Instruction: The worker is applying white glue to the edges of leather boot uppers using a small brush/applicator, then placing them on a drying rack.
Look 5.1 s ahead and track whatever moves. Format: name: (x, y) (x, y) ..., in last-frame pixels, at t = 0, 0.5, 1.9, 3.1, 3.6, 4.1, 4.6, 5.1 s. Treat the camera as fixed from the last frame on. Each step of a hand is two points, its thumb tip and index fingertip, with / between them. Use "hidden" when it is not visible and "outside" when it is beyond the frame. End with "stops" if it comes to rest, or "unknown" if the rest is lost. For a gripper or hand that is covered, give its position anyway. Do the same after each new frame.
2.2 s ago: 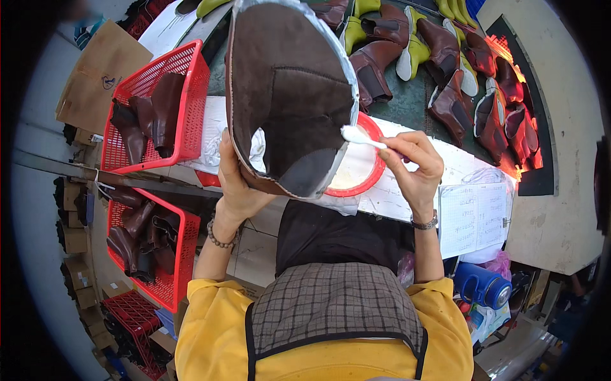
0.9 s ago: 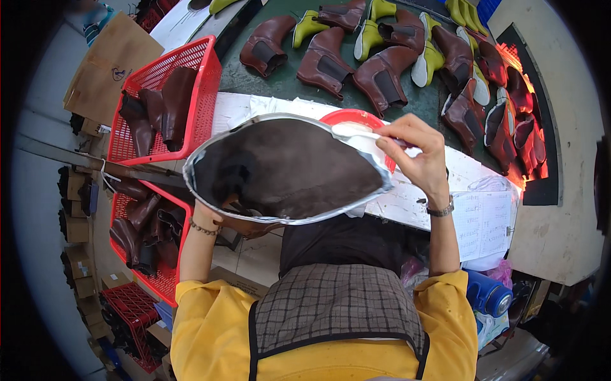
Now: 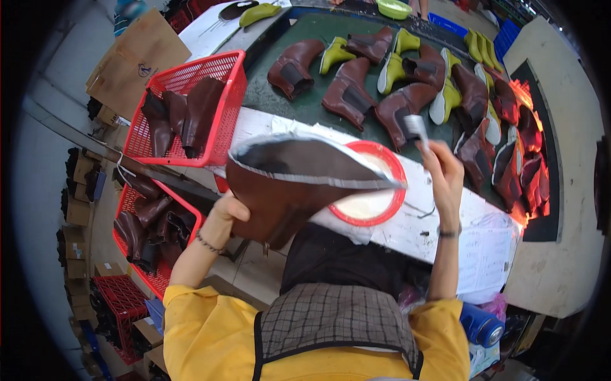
brown leather boot upper: (296, 186) (303, 25) (328, 35) stops
brown leather boot upper with zipper: (201, 114) (201, 114) (185, 90) (292, 211) (299, 173) (296, 151) (295, 149) (286, 144)
small white glue brush: (420, 133) (428, 174) (432, 167) (361, 170) (410, 184) (420, 194) (418, 188) (405, 184)
left hand: (245, 214)/(277, 174) (294, 41)/(290, 20) (177, 93)/(163, 78) (302, 197)/(309, 178) (293, 154)/(290, 131) (312, 134)/(291, 106) (311, 131)/(290, 105) (309, 127)/(287, 103)
right hand: (424, 155)/(420, 149) (422, 189)/(422, 185) (429, 181)/(426, 177) (385, 176)/(387, 168) (415, 186)/(416, 188) (430, 194)/(422, 194) (431, 190)/(428, 183) (422, 187)/(422, 182)

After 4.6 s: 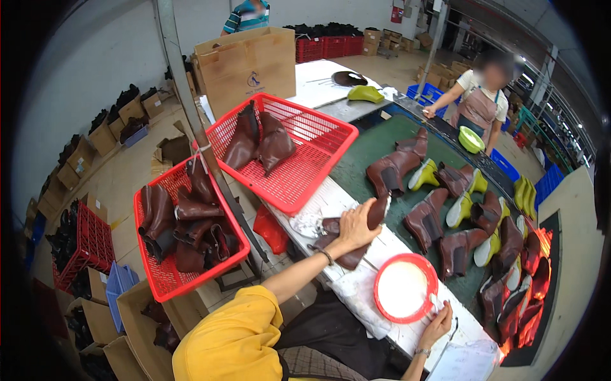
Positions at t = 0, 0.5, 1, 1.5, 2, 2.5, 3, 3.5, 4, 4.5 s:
small white glue brush: (436, 304) (429, 298) (429, 299) (431, 299) (428, 300) (425, 299) (426, 299) (426, 301) (428, 306) (463, 289)
left hand: (378, 227)/(373, 198) (377, 223)/(371, 195) (377, 225)/(372, 197) (377, 227)/(372, 198) (376, 227)/(372, 198) (375, 226)/(372, 198) (375, 227)/(373, 199) (375, 228)/(372, 199) (331, 137)/(325, 116) (315, 159)/(312, 163)
right hand: (446, 308)/(445, 302) (442, 304)/(442, 300) (445, 304)/(446, 299) (446, 306)/(448, 300) (440, 305)/(446, 300) (439, 306)/(446, 300) (441, 307)/(445, 301) (439, 307)/(444, 301) (443, 308)/(439, 304) (456, 298)/(441, 295)

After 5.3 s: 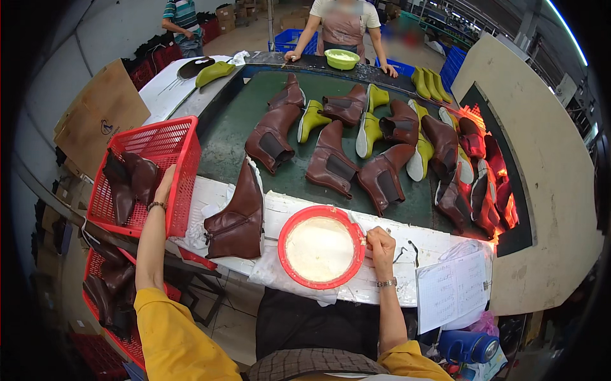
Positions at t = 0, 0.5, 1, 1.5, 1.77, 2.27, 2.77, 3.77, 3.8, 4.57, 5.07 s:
left hand: (176, 166)/(182, 170) (180, 165)/(185, 172) (181, 166)/(186, 172) (183, 166)/(188, 174) (182, 166)/(187, 175) (182, 166)/(186, 175) (182, 166)/(186, 173) (180, 178)/(185, 169) (179, 183)/(184, 172) (188, 167)/(190, 175) (188, 166)/(193, 172)
right hand: (371, 232)/(367, 244) (372, 228)/(369, 241) (372, 229)/(368, 230) (372, 228)/(368, 229) (372, 228)/(368, 229) (372, 228)/(370, 229) (371, 228)/(372, 228) (376, 227)/(374, 229) stops

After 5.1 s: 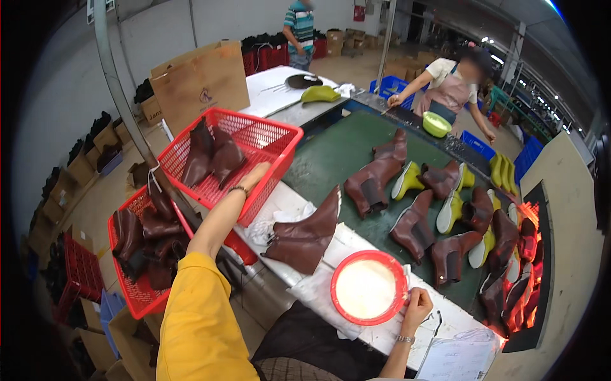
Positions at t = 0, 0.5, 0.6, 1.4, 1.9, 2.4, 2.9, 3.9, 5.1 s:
left hand: (273, 168)/(274, 175) (258, 133)/(247, 117) (252, 130)/(239, 122) (260, 139)/(251, 134) (262, 142)/(256, 135) (251, 134)/(246, 127) (270, 154)/(271, 149) (274, 169)/(269, 171) (275, 170)/(272, 172)

